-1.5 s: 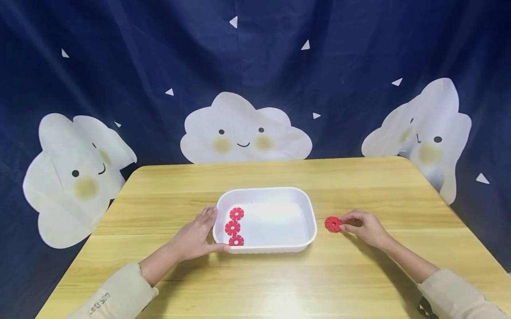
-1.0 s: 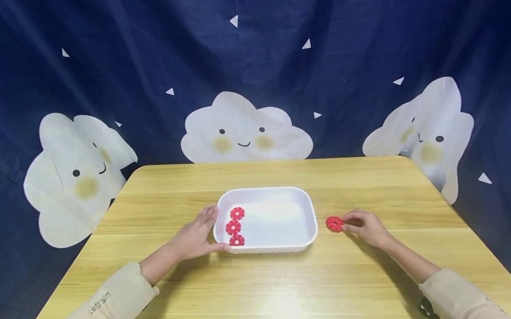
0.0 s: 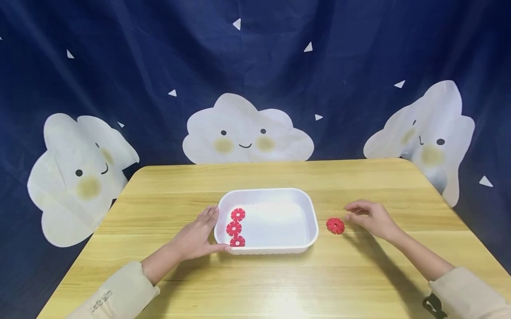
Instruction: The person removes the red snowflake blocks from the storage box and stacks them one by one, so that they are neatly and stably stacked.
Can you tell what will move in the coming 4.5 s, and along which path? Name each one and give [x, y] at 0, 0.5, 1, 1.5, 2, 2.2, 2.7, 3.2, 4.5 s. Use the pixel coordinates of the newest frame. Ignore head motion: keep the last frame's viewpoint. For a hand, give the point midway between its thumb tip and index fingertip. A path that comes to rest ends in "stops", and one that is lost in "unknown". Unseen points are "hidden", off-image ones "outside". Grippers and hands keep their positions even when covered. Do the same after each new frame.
right hand: [346, 214] [330, 206] [306, 199] [274, 200] [251, 204] [244, 206] [236, 219] [236, 228] [245, 229]

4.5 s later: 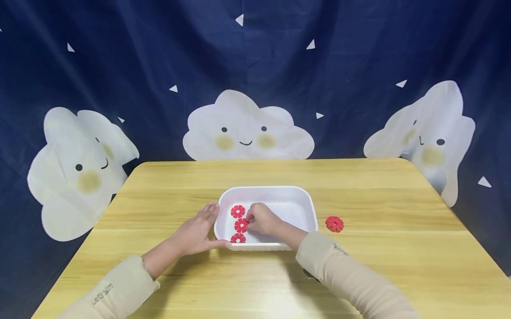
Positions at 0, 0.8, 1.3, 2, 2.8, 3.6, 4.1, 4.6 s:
red snowflake block: [242, 226] [270, 223] [282, 218] [299, 212] [329, 213] [333, 221] stops
right hand: [245, 227] [272, 220] [285, 218] [305, 213] [336, 217] [342, 223] stops

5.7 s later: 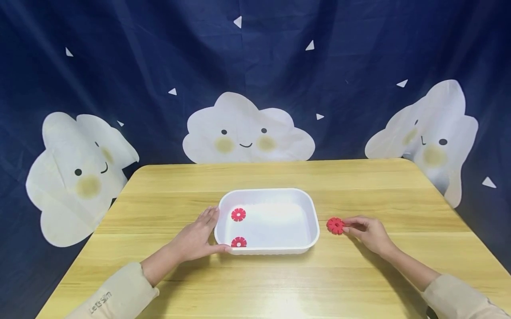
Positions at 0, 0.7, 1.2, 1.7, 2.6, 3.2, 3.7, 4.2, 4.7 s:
right hand: [344, 228] [345, 223] [341, 199] [315, 191] [253, 205] [241, 231] [241, 243] [242, 241] [247, 239]

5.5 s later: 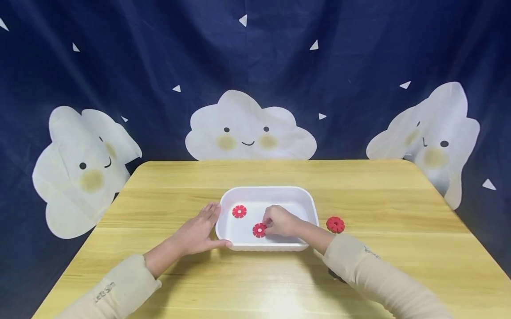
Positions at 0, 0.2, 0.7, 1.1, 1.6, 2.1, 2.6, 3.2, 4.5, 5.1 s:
red snowflake block: [259, 230] [267, 229] [283, 218] [295, 213] [311, 210] [327, 210] [332, 219] [335, 222] stops
right hand: [263, 231] [269, 229] [286, 219] [298, 213] [316, 211] [333, 214] [341, 222] [345, 226] [344, 225] [345, 220]

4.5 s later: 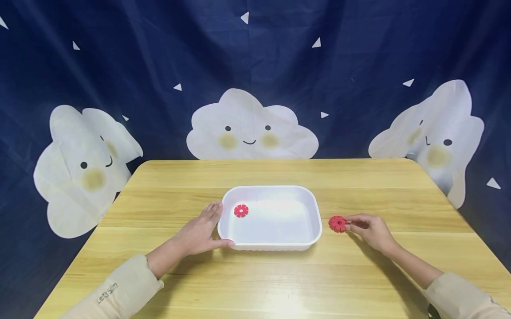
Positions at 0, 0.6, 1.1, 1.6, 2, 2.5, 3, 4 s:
right hand: [346, 225] [348, 219] [342, 205] [321, 201] [300, 201] [276, 198] [252, 195] [243, 208]

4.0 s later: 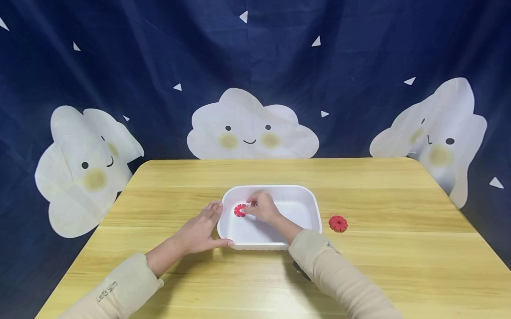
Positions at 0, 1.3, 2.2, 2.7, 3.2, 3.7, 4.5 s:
red snowflake block: [241, 210] [247, 215] [271, 222] [282, 219] [298, 214] [319, 212] [337, 215]
right hand: [243, 208] [249, 217] [274, 222] [286, 220] [302, 216] [322, 215] [344, 221]

